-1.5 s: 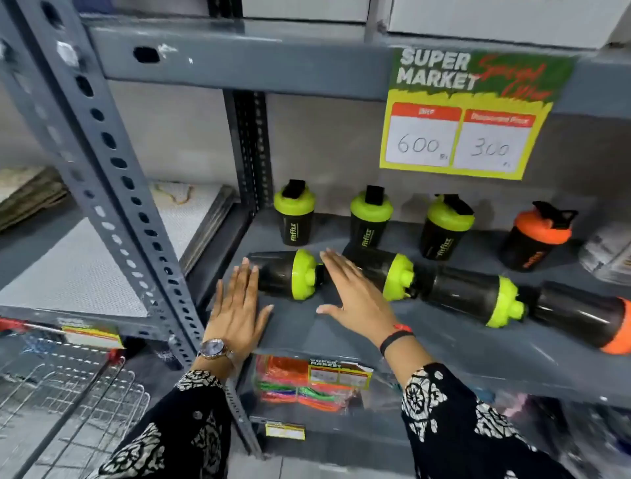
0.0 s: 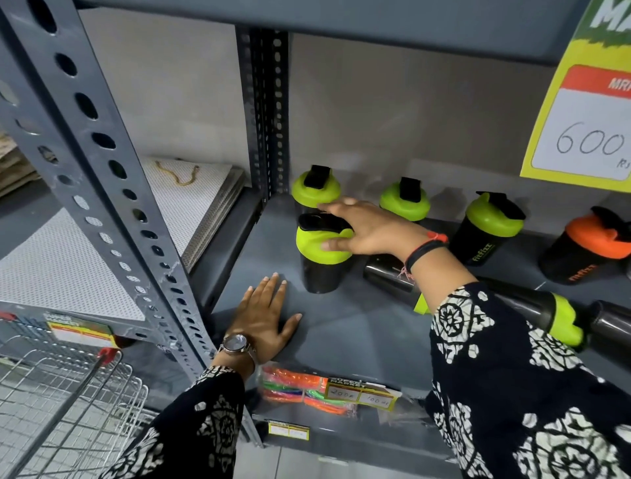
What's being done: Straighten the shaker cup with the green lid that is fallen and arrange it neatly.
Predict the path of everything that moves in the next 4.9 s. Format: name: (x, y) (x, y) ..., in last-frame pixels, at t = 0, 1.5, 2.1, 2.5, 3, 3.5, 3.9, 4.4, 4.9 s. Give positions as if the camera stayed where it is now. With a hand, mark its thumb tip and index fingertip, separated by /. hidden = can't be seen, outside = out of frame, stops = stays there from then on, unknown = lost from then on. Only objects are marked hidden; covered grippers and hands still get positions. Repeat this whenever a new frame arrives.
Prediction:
black shaker cup with green lid: (396, 281) (396, 281) (396, 281) (405, 277) (416, 266) (402, 267) (405, 267) (411, 271) (405, 269)
left hand: (302, 312)/(282, 279) (298, 316)/(282, 274) (341, 331)/(309, 317) (369, 332)/(341, 309) (369, 335)/(346, 295) (366, 336)/(344, 304) (366, 336)/(343, 304) (369, 335)/(346, 294) (368, 335)/(346, 295)
right hand: (320, 248)/(316, 205) (303, 219)/(329, 228) (415, 263)/(430, 236) (419, 322)/(430, 252) (425, 285)/(425, 229) (403, 276)/(399, 224) (421, 272)/(420, 236) (422, 258)/(429, 236) (406, 247)/(425, 249)

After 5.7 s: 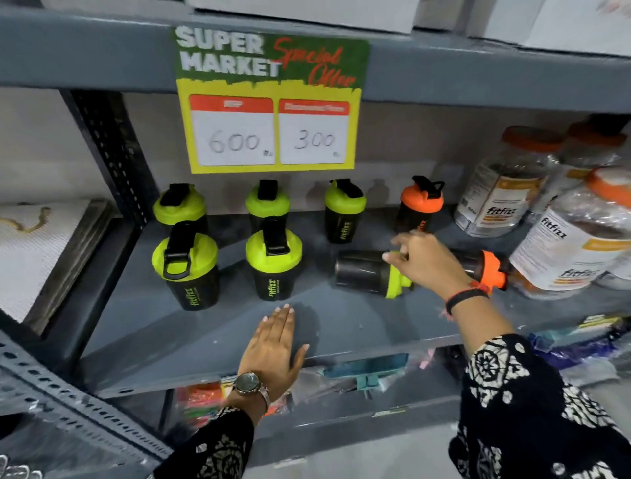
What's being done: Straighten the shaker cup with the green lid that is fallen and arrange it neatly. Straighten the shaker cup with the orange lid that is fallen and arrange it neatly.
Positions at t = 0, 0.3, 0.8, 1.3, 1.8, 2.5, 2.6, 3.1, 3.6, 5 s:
black shaker cup with green lid: (371, 274) (382, 271) (386, 262) (381, 258) stops
black shaker cup with orange lid: (477, 270) (477, 270) (477, 270) (477, 270) (477, 270) (477, 270) (477, 270) (477, 270) (460, 269) (441, 256)
left hand: (304, 330)/(286, 323) (338, 306)/(311, 308) (334, 319)/(308, 305) (337, 317)/(310, 295) (339, 318)/(312, 288) (340, 317)/(312, 289) (339, 317)/(312, 290) (375, 319)/(341, 315) (383, 317)/(341, 282) (383, 317)/(344, 284)
right hand: (383, 256)/(392, 246) (393, 299)/(390, 245) (395, 285)/(395, 234) (369, 259)/(365, 224) (380, 239)/(377, 224) (370, 231)/(380, 219) (369, 230)/(381, 218) (429, 222)/(441, 219) (484, 297)/(483, 245) (445, 255)/(423, 222)

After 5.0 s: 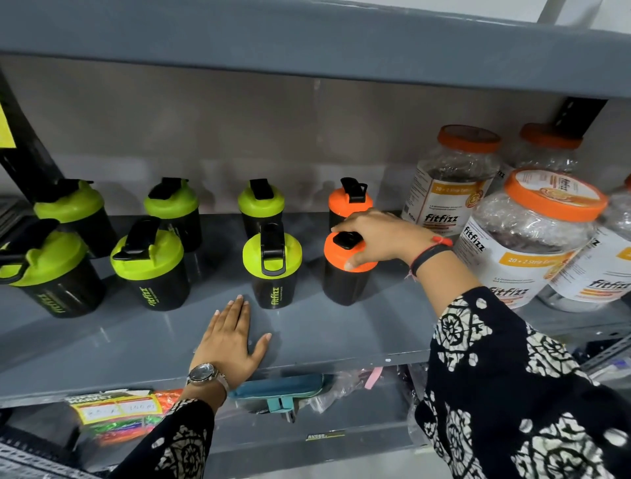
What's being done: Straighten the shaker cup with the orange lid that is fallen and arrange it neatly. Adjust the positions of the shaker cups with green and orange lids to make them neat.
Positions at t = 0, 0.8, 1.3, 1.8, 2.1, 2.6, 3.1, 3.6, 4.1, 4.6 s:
black shaker cup with green lid: (272, 268) (272, 268) (272, 268) (272, 268) (273, 267) (265, 273) (263, 276) stops
black shaker cup with orange lid: (348, 267) (355, 268) (356, 268) (357, 265) (357, 265) (361, 269) (366, 271) stops
left hand: (268, 335)/(245, 295) (266, 335)/(245, 293) (267, 335)/(245, 294) (297, 310)/(246, 274) (292, 299)/(255, 285) (285, 308)/(256, 292) (284, 312)/(255, 296) (285, 315)/(255, 298) (284, 316)/(253, 299) (285, 317)/(249, 294)
right hand: (346, 267)/(332, 228) (349, 233)/(364, 223) (366, 218)/(374, 228) (338, 304)/(370, 266) (332, 297)/(359, 273) (338, 300)/(361, 279) (343, 303)/(370, 281) (347, 305)/(370, 285) (346, 306)/(370, 285) (345, 312)/(373, 285)

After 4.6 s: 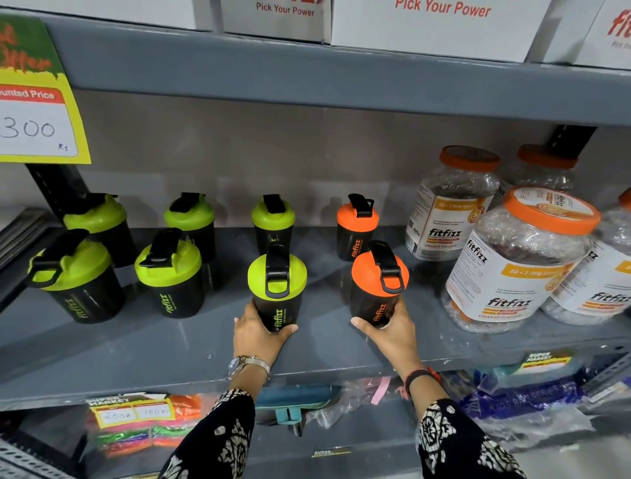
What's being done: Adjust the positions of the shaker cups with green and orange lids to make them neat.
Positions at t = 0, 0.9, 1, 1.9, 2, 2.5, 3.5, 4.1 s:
black shaker cup with green lid: (80, 278) (80, 278) (80, 278) (77, 283) (74, 286) (68, 294) (53, 299) (50, 299)
black shaker cup with green lid: (173, 277) (173, 277) (173, 277) (175, 277) (173, 279) (169, 286) (168, 293) (168, 293)
black shaker cup with orange lid: (378, 284) (363, 284) stops
left hand: (296, 326)/(262, 303) (95, 331)/(39, 308) (98, 323)/(37, 299) (102, 313)/(76, 297) (99, 317)/(73, 300) (99, 330)/(67, 308) (83, 333)/(51, 319) (78, 333)/(46, 320)
right hand: (354, 321)/(380, 296) (158, 328)/(214, 296) (146, 316)/(212, 282) (149, 305)/(196, 286) (148, 308)/(194, 289) (140, 320)/(195, 289) (141, 327)/(189, 303) (142, 327)/(188, 305)

